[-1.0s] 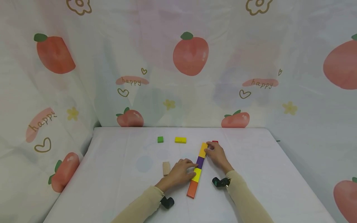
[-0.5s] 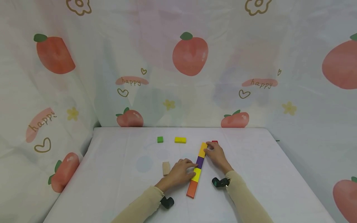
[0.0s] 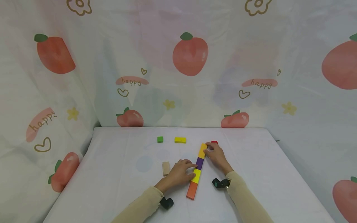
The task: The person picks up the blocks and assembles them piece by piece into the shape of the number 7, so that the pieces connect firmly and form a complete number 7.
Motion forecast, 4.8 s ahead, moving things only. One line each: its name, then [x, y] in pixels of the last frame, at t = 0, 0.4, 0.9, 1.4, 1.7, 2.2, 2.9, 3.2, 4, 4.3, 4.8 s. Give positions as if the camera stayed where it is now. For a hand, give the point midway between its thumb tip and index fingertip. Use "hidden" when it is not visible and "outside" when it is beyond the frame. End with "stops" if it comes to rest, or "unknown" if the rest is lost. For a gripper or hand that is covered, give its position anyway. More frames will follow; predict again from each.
left hand: [203, 170] [203, 171] [203, 167] [204, 160] stops
right hand: [211, 147] [211, 148] [211, 148] [211, 148] [211, 148] [211, 148] [217, 141] [221, 140] [223, 143] stops

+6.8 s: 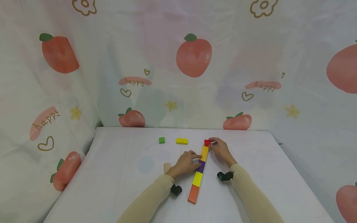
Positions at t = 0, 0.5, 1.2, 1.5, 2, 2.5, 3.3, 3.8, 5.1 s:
left hand: [208, 161] [207, 161] [208, 160] [208, 160] [207, 160] [208, 160] [207, 160] [201, 159] [184, 140]

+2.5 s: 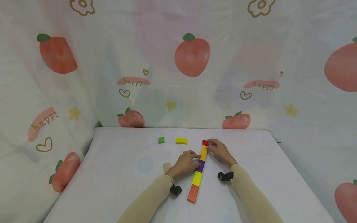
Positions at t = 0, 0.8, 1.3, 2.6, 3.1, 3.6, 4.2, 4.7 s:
left hand: [207, 159] [206, 160] [201, 158] [183, 140] [184, 140] stops

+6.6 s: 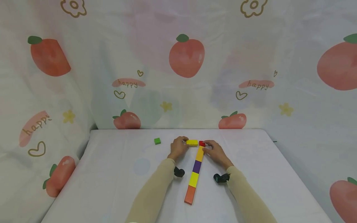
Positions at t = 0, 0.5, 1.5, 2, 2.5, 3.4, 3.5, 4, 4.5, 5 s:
left hand: [194, 143] [196, 143] [196, 143] [196, 142] [194, 143] [190, 141] [190, 141] [186, 143] [178, 151] [172, 157]

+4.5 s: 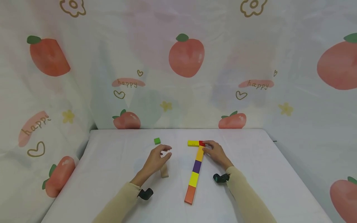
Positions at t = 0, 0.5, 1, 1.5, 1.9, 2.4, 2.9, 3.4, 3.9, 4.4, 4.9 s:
natural wood rectangular block: [164, 170] [164, 170] [164, 170] [164, 170] [164, 170] [164, 170] [164, 171] [165, 172] [165, 170] [164, 161] [165, 158]
left hand: [178, 151] [172, 157] [170, 162] [169, 165] [170, 166] [170, 169] [170, 170] [169, 171] [168, 169] [167, 160] [168, 157]

